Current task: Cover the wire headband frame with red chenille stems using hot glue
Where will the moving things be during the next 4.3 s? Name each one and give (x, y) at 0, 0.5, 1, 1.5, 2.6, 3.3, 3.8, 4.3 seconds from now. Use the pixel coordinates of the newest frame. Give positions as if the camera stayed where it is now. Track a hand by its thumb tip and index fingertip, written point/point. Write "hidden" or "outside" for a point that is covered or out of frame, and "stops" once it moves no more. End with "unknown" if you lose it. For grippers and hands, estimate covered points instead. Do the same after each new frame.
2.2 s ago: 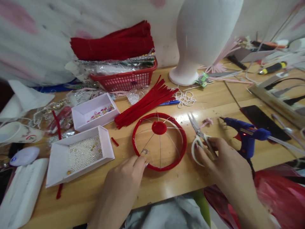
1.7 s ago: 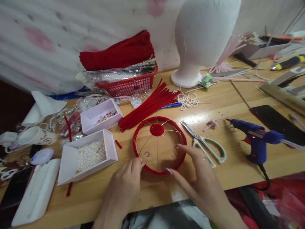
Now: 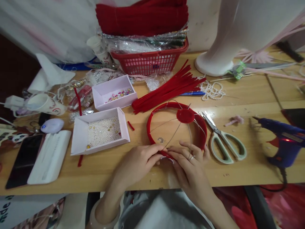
red wire-domed headband frame: (177, 130) (173, 125) (176, 124) (174, 124) (177, 130) (182, 129) stops
long red chenille stem: (80, 110) (80, 110) (80, 110) (80, 110) (80, 110) hidden hidden (298, 170)
left hand: (161, 153)/(168, 154) (169, 148)/(172, 154) (182, 143)/(182, 148) (181, 144)/(180, 149) (169, 152)/(171, 155) unknown
right hand: (174, 158)/(165, 154) (189, 151)/(181, 150) (195, 145)/(191, 142) (199, 150)/(196, 149) (189, 157)/(184, 161) (191, 162)/(182, 162) (197, 163)/(196, 164) (273, 180)/(252, 155)

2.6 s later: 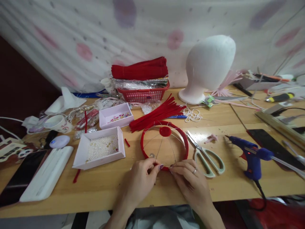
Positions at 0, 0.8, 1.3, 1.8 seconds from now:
long red chenille stem: (86, 127) hidden hidden (249, 173)
right hand: (174, 169)/(170, 172) (177, 175)/(169, 174) (180, 174)/(178, 173) (223, 175)/(210, 159)

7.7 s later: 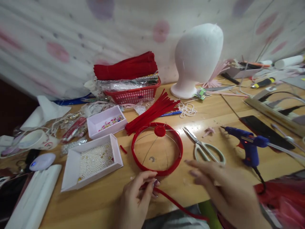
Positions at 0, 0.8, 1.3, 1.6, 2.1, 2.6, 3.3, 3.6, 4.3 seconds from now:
red wire-domed headband frame: (157, 148) (157, 148) (159, 147) (161, 145) (159, 143) stops
long red chenille stem: (178, 205) (158, 184) (151, 173) (157, 170) (159, 166) (160, 163) (159, 161) (160, 160) (172, 154)
left hand: (152, 179)/(155, 175) (141, 172)/(141, 173) (130, 150)/(135, 151) (121, 151)/(124, 152) (105, 156)/(91, 142) (128, 160)/(129, 155) (98, 171)/(99, 171) (21, 189)/(59, 202) (126, 158)/(129, 141)
right hand: (190, 170)/(183, 164) (171, 190)/(159, 183) (166, 174)/(154, 172) (168, 171)/(157, 168) (168, 167)/(159, 165) (167, 166)/(158, 161) (167, 164)/(160, 161) (168, 163)/(163, 162) (171, 156)/(168, 158)

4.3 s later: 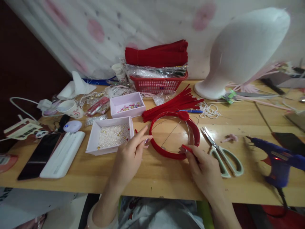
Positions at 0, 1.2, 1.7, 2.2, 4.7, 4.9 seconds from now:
red wire-domed headband frame: (174, 134) (182, 131) (179, 128) (186, 135) (181, 143) (176, 142)
long red chenille stem: (187, 149) (237, 199) (301, 196) (227, 190) (243, 206) (243, 147)
left hand: (143, 140)/(149, 126) (178, 138)/(179, 144) (172, 135)/(172, 139) (177, 145)/(182, 151) (165, 146)/(169, 143) (158, 145)/(160, 143)
right hand: (186, 150)/(181, 152) (227, 140)/(203, 145) outside/(265, 176) (217, 142)/(197, 143) (224, 151)/(225, 171) (240, 149)/(223, 156)

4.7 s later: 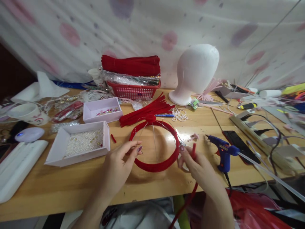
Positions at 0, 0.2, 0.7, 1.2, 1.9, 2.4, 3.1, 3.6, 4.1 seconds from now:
long red chenille stem: (194, 189) (196, 142) (194, 180) (168, 149) (153, 151) (151, 156) (148, 164) (152, 161) (148, 174)
left hand: (137, 147)/(141, 144) (132, 147)/(134, 145) unknown
right hand: (181, 145)/(186, 163) (193, 143)/(185, 151) (189, 140)/(186, 159) (170, 153)/(164, 150) (156, 160)/(153, 150) (154, 161)/(148, 154) (148, 162)/(146, 170) (183, 154)/(209, 127) (153, 174)/(149, 171)

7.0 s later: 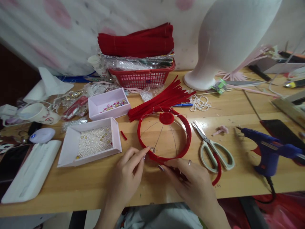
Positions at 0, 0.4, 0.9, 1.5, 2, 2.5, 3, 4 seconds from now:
red wire-domed headband frame: (164, 135) (164, 134) (167, 135) (169, 135) (168, 145) (166, 147) (165, 149) (160, 146)
long red chenille stem: (219, 172) (216, 171) (183, 161) (185, 159) (191, 155) (194, 162) (193, 158) (181, 158)
left hand: (140, 157)/(151, 147) (143, 156)/(152, 149) (154, 152)/(160, 153) (162, 154)/(166, 157) (154, 148)/(157, 154) (160, 156)/(174, 153) (165, 159)/(175, 157) (150, 152)/(158, 159)
right hand: (165, 165)/(164, 168) (163, 161)/(163, 168) (175, 162)/(178, 166) (192, 157)/(191, 156) (205, 155)/(202, 159) (208, 163)/(204, 165) (205, 158)/(202, 160) (198, 154)/(189, 161)

